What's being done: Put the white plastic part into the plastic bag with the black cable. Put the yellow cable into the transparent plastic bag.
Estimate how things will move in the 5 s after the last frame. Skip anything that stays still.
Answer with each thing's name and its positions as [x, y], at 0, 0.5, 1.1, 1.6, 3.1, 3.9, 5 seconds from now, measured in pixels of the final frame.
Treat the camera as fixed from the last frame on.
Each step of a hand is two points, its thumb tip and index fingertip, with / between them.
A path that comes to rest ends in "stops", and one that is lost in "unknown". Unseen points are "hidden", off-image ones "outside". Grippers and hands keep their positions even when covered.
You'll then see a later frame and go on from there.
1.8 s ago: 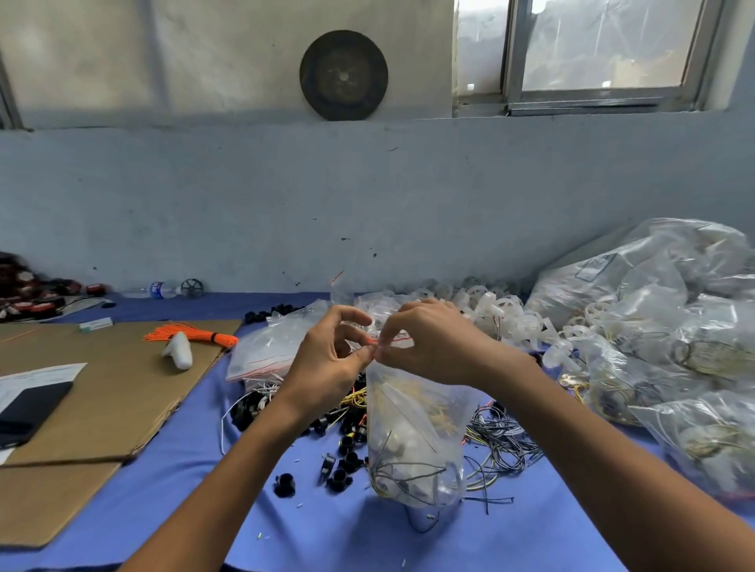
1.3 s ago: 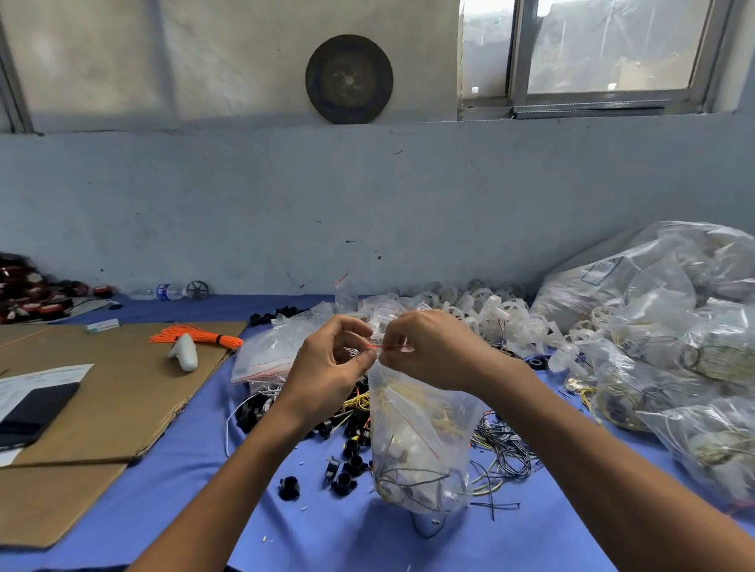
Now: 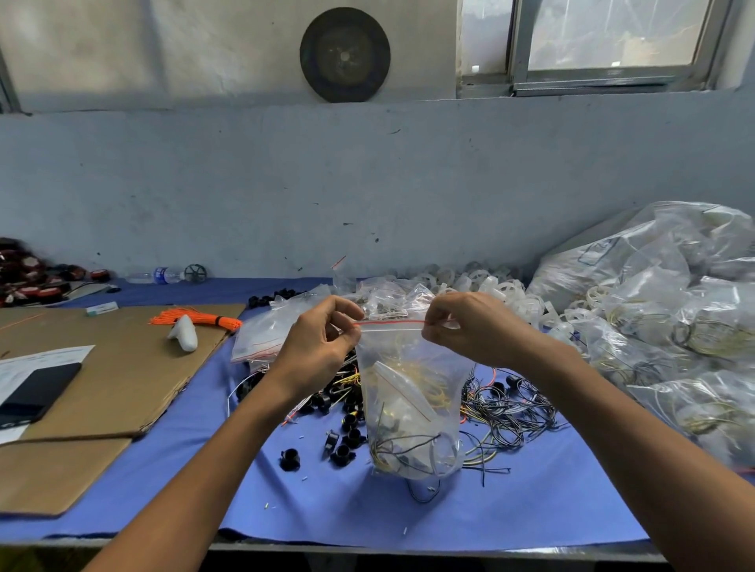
filled clear zip bag with cables and white part: [410, 401] [413, 401] [409, 397] [455, 396] hidden hidden [657, 370]
clear zip bag with red seal: hidden hidden hidden hidden [292, 324] [360, 336] [406, 371]
left hand: [361, 327]/[362, 317] [361, 329]/[364, 319] [353, 332]/[353, 321] [345, 356]/[340, 330] unknown
right hand: [423, 328]/[426, 327] [442, 329]/[447, 329] [457, 327]/[485, 333] [477, 351]/[481, 366] unknown

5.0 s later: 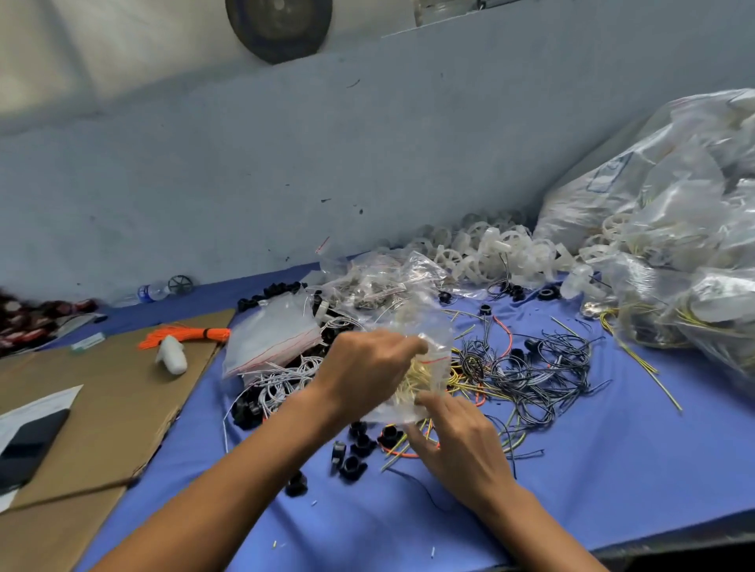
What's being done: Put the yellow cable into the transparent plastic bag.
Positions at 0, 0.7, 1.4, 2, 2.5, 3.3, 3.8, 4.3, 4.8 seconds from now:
clear zip bag with red seal: [407, 360] [431, 362] [427, 367] [423, 363] [424, 365] [465, 351] [462, 353] [462, 351] [470, 349]
white cable: hidden hidden [276, 399] [286, 388] [331, 382] [456, 359] [454, 361] [455, 358] hidden
coiled yellow cable: hidden hidden hidden hidden hidden [405, 379] [399, 378] [352, 331] [429, 378]
left hand: [406, 354]/[422, 351] [391, 369]/[423, 354] [385, 408]/[405, 360] [292, 388]/[290, 399] [363, 403]/[353, 407] [383, 359]/[393, 353] [410, 405]/[412, 391] [350, 324]/[353, 326] [433, 389]/[447, 398]
right hand: [409, 424]/[418, 403] [432, 395]/[446, 376] [435, 418]/[430, 398] [438, 423]/[427, 412] [447, 423]/[428, 376] [472, 392]/[494, 345] [467, 392]/[483, 345] [468, 393]/[483, 346] [456, 402]/[462, 346]

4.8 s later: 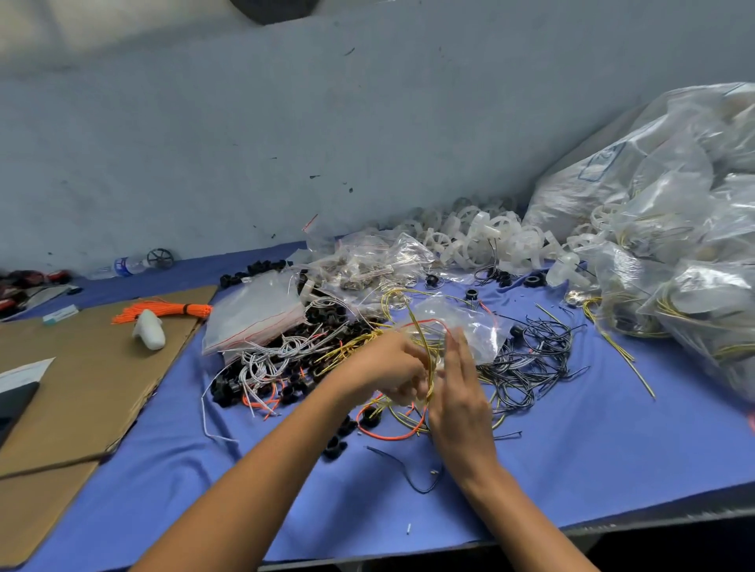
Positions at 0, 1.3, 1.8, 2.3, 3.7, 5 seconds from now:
coiled yellow cable: [413, 360] hidden hidden [422, 356] [444, 347] [444, 345]
coiled black cable: hidden [513, 384] [534, 408] [411, 314] [425, 355] hidden
left hand: [416, 371]/[429, 379] [512, 409]/[512, 391] [542, 425]/[519, 422] [389, 304]/[395, 303] [420, 349]/[431, 345] [406, 345]/[412, 350]

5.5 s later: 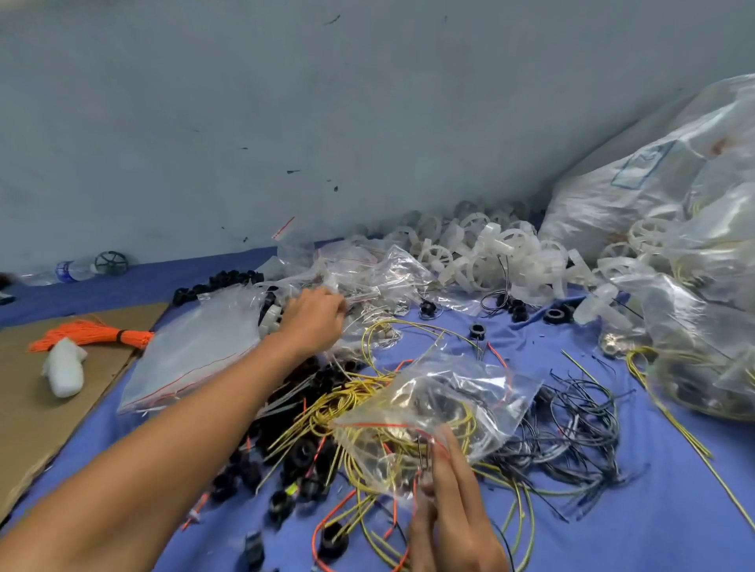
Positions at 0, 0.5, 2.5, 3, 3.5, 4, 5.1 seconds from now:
clear zip bag with red seal: [434, 415] [434, 416] [429, 411] [368, 436] [375, 476] hidden hidden
coiled yellow cable: [434, 419] [436, 416] [445, 418] [376, 442] hidden hidden hidden
small clear packet of metal parts: [344, 301] [344, 264] [410, 402] [366, 423] hidden hidden hidden
left hand: [342, 311]/[347, 310] [343, 251]/[345, 234] [423, 443]/[417, 440] [353, 558]/[327, 570] [422, 393]/[418, 399] unknown
right hand: [423, 491]/[421, 425] [427, 492]/[433, 426] [416, 517]/[423, 436] [405, 515]/[411, 439] [389, 544]/[366, 502] unknown

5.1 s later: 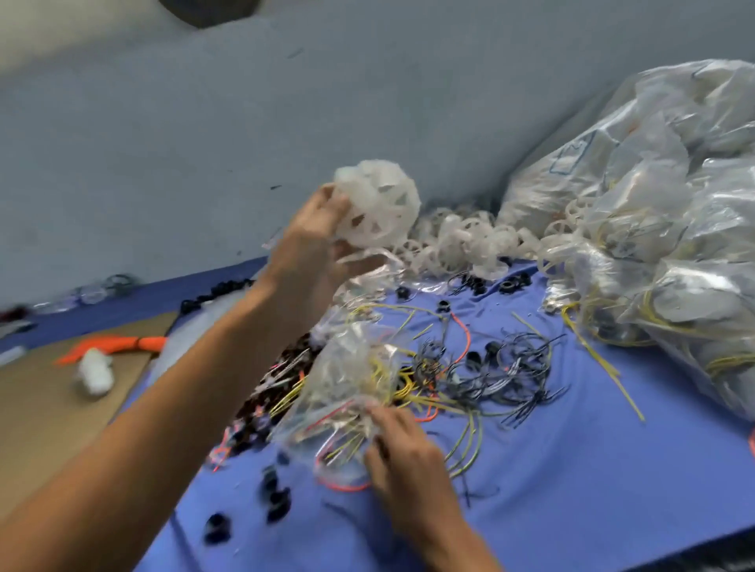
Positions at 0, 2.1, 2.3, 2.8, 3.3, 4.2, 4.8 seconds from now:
clear zip bag with red seal: hidden [346, 378] [351, 389] [318, 321] [323, 450] [317, 454] [340, 427]
coiled yellow cable: hidden hidden hidden hidden [317, 461] [307, 450] [333, 437]
coiled black cable: hidden hidden hidden [337, 372] [342, 544] [331, 517] [361, 500]
white plastic wheel part: hidden [352, 360] [354, 389] [326, 353] [335, 494] [326, 479] [348, 464]

